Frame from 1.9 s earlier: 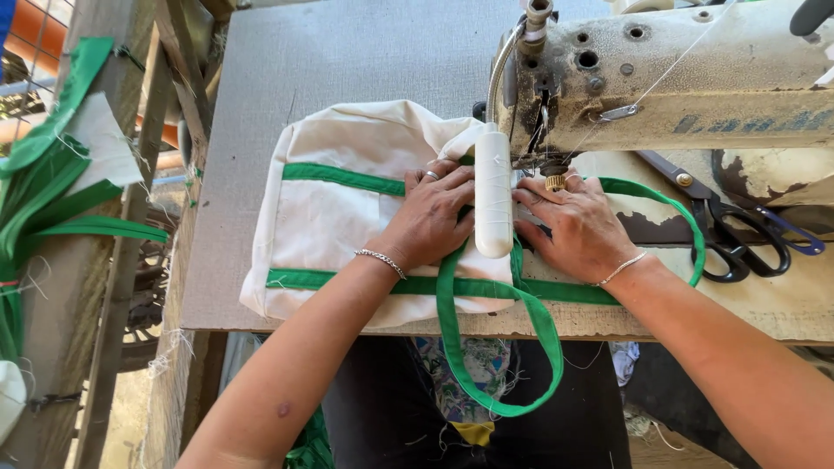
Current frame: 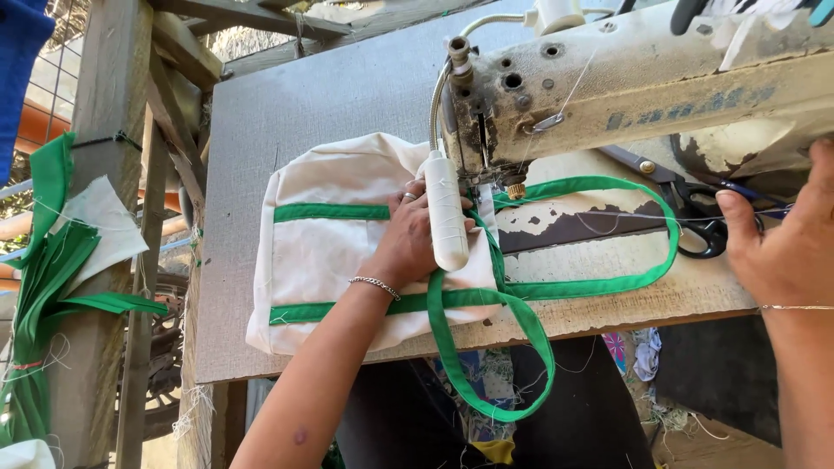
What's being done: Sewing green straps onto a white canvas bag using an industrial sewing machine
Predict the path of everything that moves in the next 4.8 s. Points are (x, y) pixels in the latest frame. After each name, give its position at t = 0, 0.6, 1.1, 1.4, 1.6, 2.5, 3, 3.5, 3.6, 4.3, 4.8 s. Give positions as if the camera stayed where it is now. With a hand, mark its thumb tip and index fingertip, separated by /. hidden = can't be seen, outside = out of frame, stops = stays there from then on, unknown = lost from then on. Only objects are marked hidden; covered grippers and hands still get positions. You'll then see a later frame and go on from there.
white canvas bag with green straps: (374, 250) (376, 251) (377, 247) (378, 247) (379, 249) (374, 237) (371, 244) (267, 321) (255, 330) (271, 318) (275, 325)
white sewing thread: hidden hidden hidden hidden hidden hidden hidden hidden (427, 238) (448, 245) (445, 259)
left hand: (473, 231)/(469, 211) (472, 229)/(471, 213) (473, 224)/(468, 213) (476, 225)/(469, 208) (474, 229)/(471, 211) (470, 222)/(470, 217) (462, 237)/(462, 225) (366, 315)/(367, 301) (365, 316)/(350, 317) (388, 326)/(381, 302) (373, 321)/(377, 298)
right hand: (735, 189)/(820, 144) (733, 187)/(814, 149) (739, 190)/(814, 151) (780, 179)/(781, 190) (778, 180)/(779, 190) unknown

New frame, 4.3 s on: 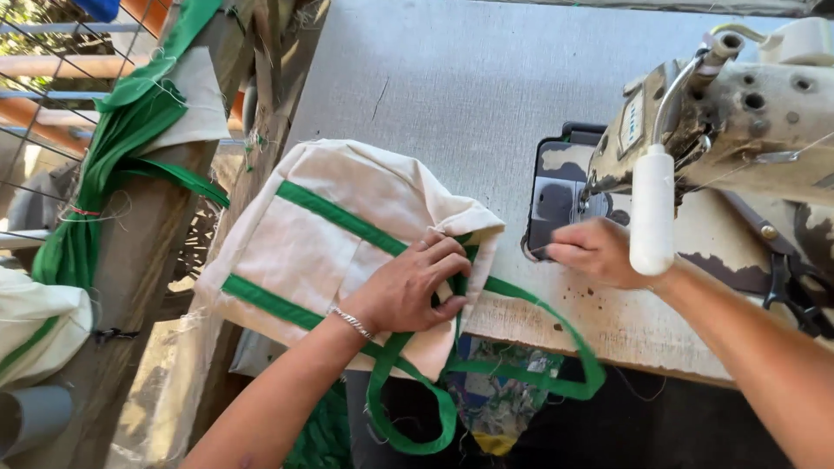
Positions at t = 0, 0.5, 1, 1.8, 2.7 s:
white canvas bag with green straps: (354, 258) (353, 266) (348, 272) (348, 275) (391, 346)
white sewing thread: (545, 248) (552, 261) (543, 272) hidden (588, 337)
left hand: (467, 305)/(468, 280) (450, 295)/(464, 275) (444, 296)/(460, 277) (486, 355)/(478, 280) (343, 368)/(380, 308)
right hand: (544, 262)/(577, 278) (525, 297)/(551, 300) (512, 312)/(509, 329) (572, 396)/(584, 337) (458, 446)/(463, 399)

